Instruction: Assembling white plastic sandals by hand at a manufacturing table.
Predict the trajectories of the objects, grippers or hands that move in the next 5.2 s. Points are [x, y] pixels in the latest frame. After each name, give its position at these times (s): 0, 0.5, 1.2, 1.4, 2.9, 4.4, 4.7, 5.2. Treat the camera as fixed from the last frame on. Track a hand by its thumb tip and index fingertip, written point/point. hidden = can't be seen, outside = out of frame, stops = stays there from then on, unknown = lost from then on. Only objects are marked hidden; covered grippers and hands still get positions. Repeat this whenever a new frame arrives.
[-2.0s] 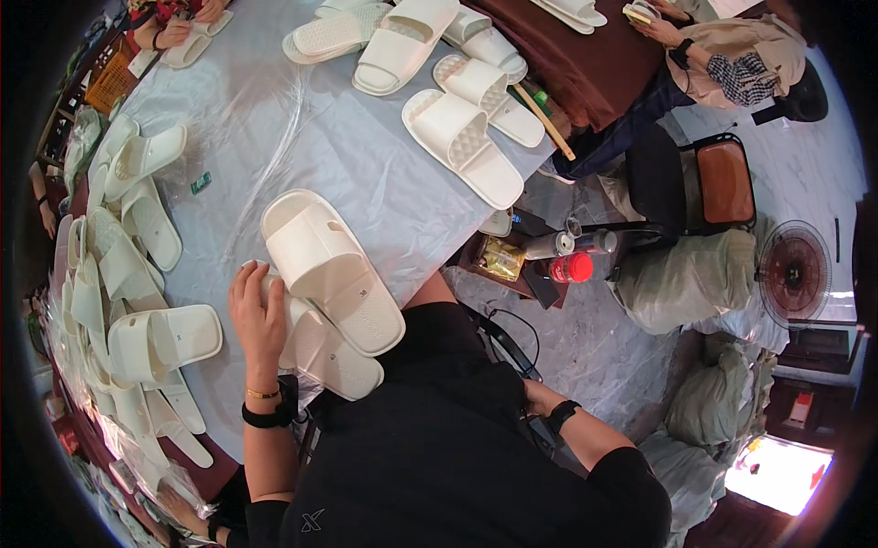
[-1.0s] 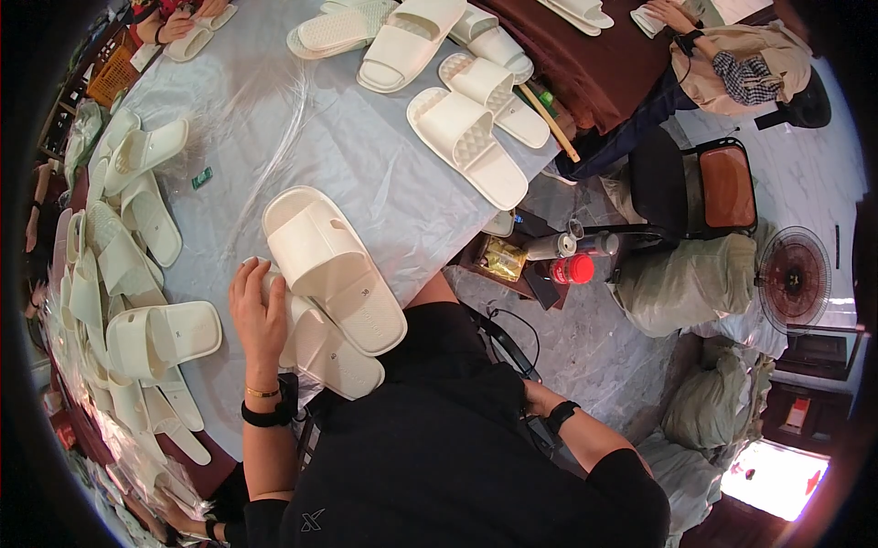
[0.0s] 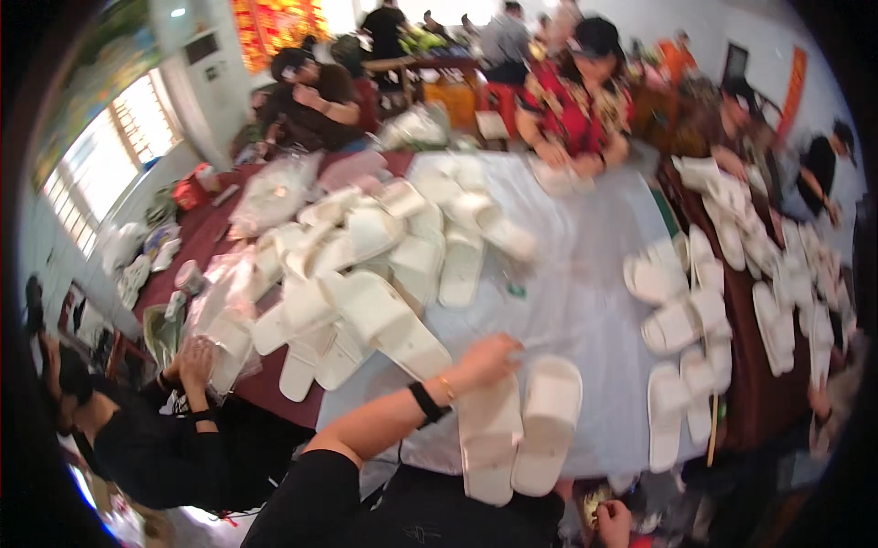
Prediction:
thin white plastic tie: hidden hidden hidden hidden [518, 325] [508, 445] [502, 456] [508, 451]
left hand: [521, 363]/[520, 350] [541, 359]/[537, 355] [557, 358]/[553, 356] [568, 365]/[564, 362] [502, 336]/[503, 320] [492, 448]/[491, 445] [496, 446]/[496, 443] [410, 432]/[405, 424]
right hand: [601, 512]/[604, 508] [563, 427]/[578, 414] [584, 385]/[586, 374] [564, 368]/[565, 359] [633, 404]/[626, 388] [521, 471]/[523, 459] [510, 481]/[510, 476] [524, 482]/[527, 482]

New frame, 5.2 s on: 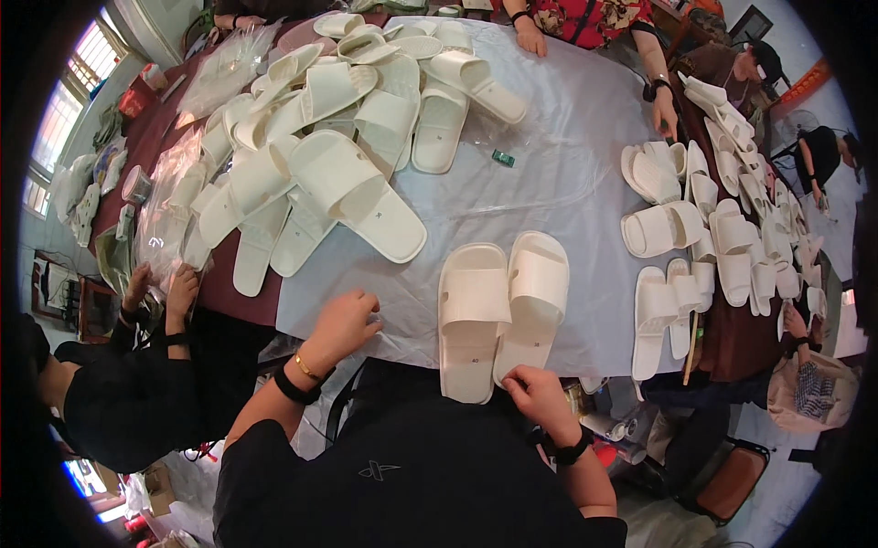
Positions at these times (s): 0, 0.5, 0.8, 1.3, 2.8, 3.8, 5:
thin white plastic tie: [491, 343] [496, 336] [488, 318] [483, 308] [537, 246] [533, 258] [521, 265]
left hand: [381, 320]/[374, 311] [435, 276]/[433, 269] [477, 256]/[459, 260] [477, 262]/[478, 264] [523, 246]/[530, 242] [535, 267]/[537, 260] [500, 248]/[512, 241]
right hand: [506, 380]/[509, 380] [494, 344]/[495, 349] [488, 321]/[488, 326] [487, 314]/[485, 317] [514, 342]/[516, 337] [545, 271]/[550, 259] [531, 264]/[528, 256]

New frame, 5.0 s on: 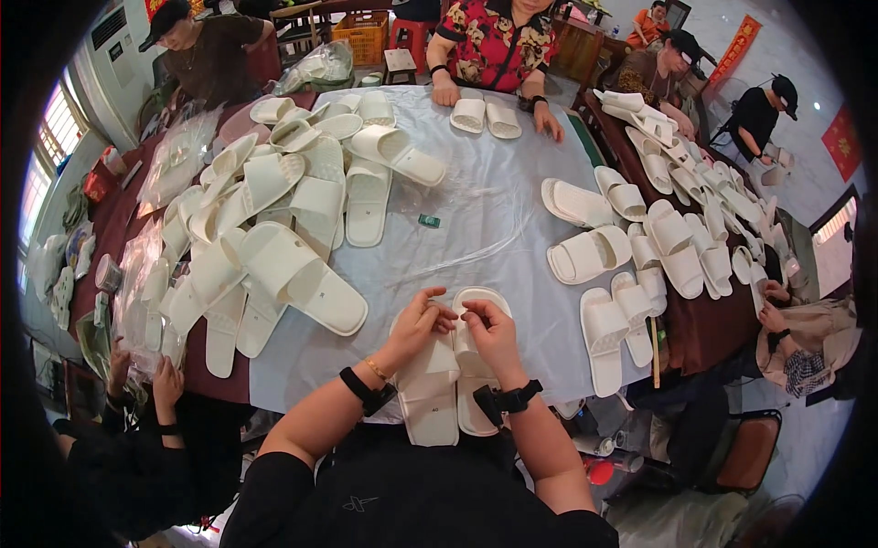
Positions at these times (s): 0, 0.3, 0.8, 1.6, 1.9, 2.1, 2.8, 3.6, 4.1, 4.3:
left hand: [437, 305]/[448, 296] [446, 311]/[453, 308] [449, 316]/[455, 311] [447, 315]/[455, 310] [446, 314]/[455, 311] [449, 315]/[457, 311] [459, 322]/[461, 317] [456, 321]/[453, 315] [453, 326]/[447, 321] [448, 325]/[443, 321]

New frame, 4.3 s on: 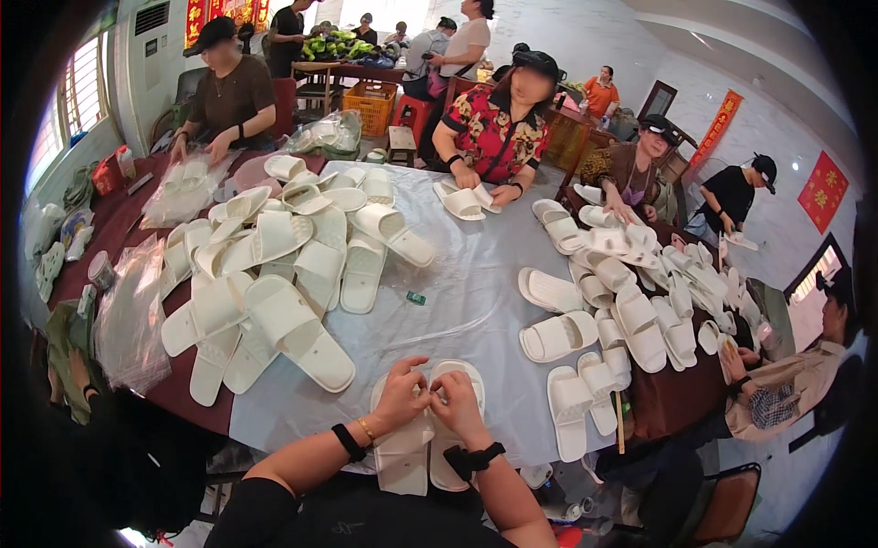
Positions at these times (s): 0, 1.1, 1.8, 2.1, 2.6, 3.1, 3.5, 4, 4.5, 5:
white plastic sandal: [402, 438] [387, 403] [235, 252] [229, 252] [234, 262] stops
white plastic sandal: [453, 429] [432, 435] [284, 261] [284, 269] stops
white textured-insole sandal: [556, 337] [556, 337] [556, 337] [556, 337] [556, 337] [548, 342] [445, 403] [427, 412] [420, 405] [436, 408]
white textured-insole sandal: [576, 330] [576, 330] [576, 330] [576, 330] [576, 330] [574, 336] [471, 384] [456, 395] [483, 403] [450, 459]
left hand: [426, 392]/[422, 388] [420, 423]/[403, 424] [267, 294]/[258, 264] [266, 299]/[258, 271] [327, 360]/[327, 339] [351, 419]/[352, 399] [405, 422]/[404, 402] [392, 434]/[397, 405] [389, 431]/[389, 402] [394, 426]/[395, 399]
right hand: [434, 394]/[438, 387] [491, 405]/[483, 411] [573, 399]/[578, 395] [576, 409]/[593, 397] [592, 392]/[603, 378] [540, 348]/[559, 335] [459, 413]/[460, 397] [479, 417]/[472, 409] [467, 424]/[475, 404] [449, 430]/[448, 420]

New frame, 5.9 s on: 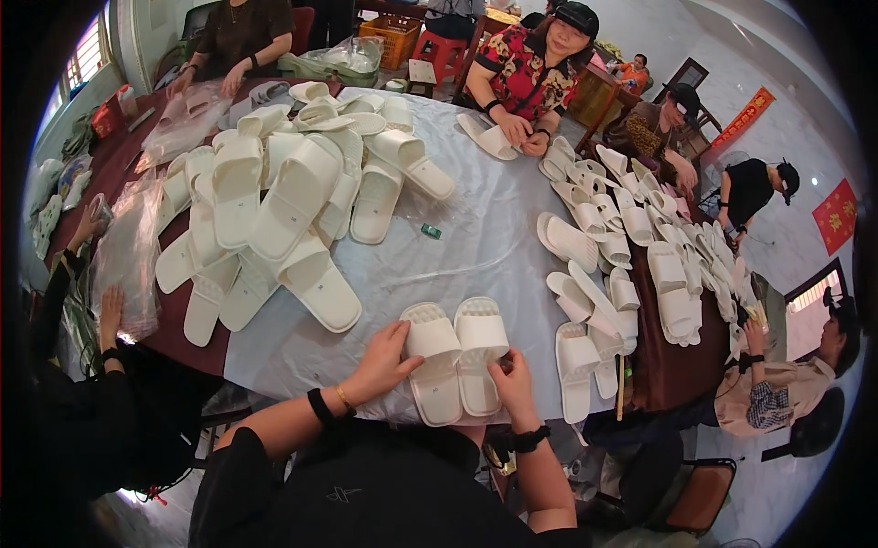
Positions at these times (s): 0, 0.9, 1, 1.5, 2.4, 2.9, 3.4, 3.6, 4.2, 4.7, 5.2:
white textured-insole sandal: [432, 363] [445, 359] [445, 359] [450, 361] [456, 364] [459, 363] [462, 361] [463, 364] [466, 367] [470, 368] [492, 383]
white textured-insole sandal: [480, 356] [505, 362] [525, 365] stops
white textured-insole sandal: [576, 301] [576, 301] [576, 301] [576, 301] [576, 301] [576, 301] [576, 301] [576, 301] [576, 301] [588, 281] [554, 287]
white textured-insole sandal: [594, 293] [594, 293] [594, 293] [594, 293] [594, 293] [594, 293] [594, 293] [594, 293] [595, 294] [601, 312] [581, 326]
left hand: [418, 361]/[406, 323] [407, 355]/[412, 319] [406, 356]/[412, 318] [402, 355]/[408, 318] [401, 356]/[407, 318] [404, 357]/[409, 318] [405, 356]/[410, 318] [403, 356]/[408, 318] [403, 357]/[408, 318] [404, 358]/[409, 318] [435, 329]/[433, 292]
right hand: [494, 363]/[504, 350] [522, 361]/[523, 358] [537, 366]/[539, 364] [599, 372]/[614, 371] [598, 381]/[607, 378] [570, 368]/[575, 364] [568, 371]/[568, 370] [580, 368]/[587, 364] [598, 333]/[609, 323] [613, 322]/[618, 320] [617, 336]/[613, 332]

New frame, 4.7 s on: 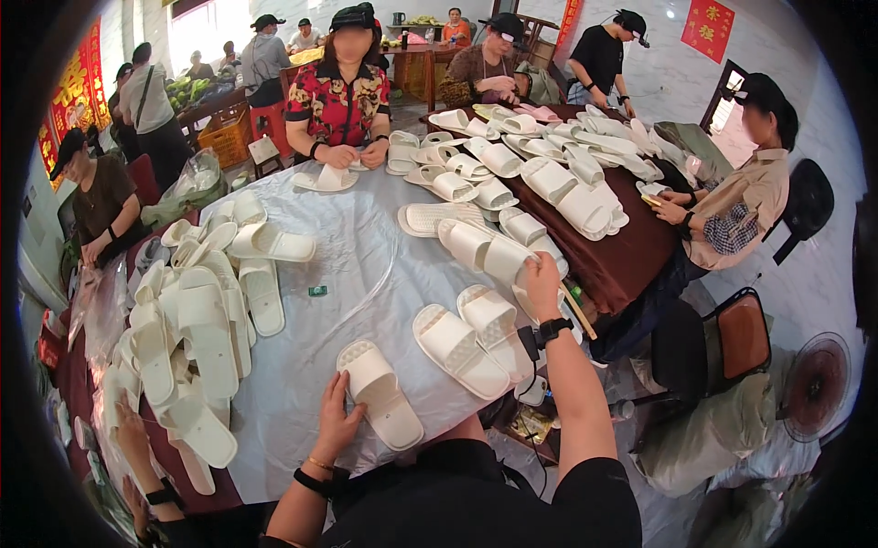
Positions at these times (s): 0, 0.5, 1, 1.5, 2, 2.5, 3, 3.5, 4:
white textured-insole sandal: [380, 395] [351, 409] [351, 409] [351, 409] [351, 409] [351, 409] [384, 365] [482, 324] [528, 283]
white textured-insole sandal: [473, 244] [441, 271] [363, 358] [323, 413] [319, 441] [313, 447] stops
white textured-insole sandal: [508, 260] [494, 286] [431, 342] [433, 385] [375, 427] [361, 430] stops
left hand: [362, 408]/[344, 374] [357, 373]/[338, 344] [327, 365]/[324, 353] [290, 363]/[297, 357] [326, 400]/[325, 394] [307, 405]/[291, 384] [342, 421]/[328, 397] stops
right hand: [525, 262]/[530, 256] [534, 272]/[528, 271] [471, 302]/[466, 306] [439, 310]/[439, 315] [333, 384]/[331, 377] [400, 372]/[397, 351] [412, 362]/[417, 358] [519, 314]/[524, 313] [561, 273]/[564, 273]

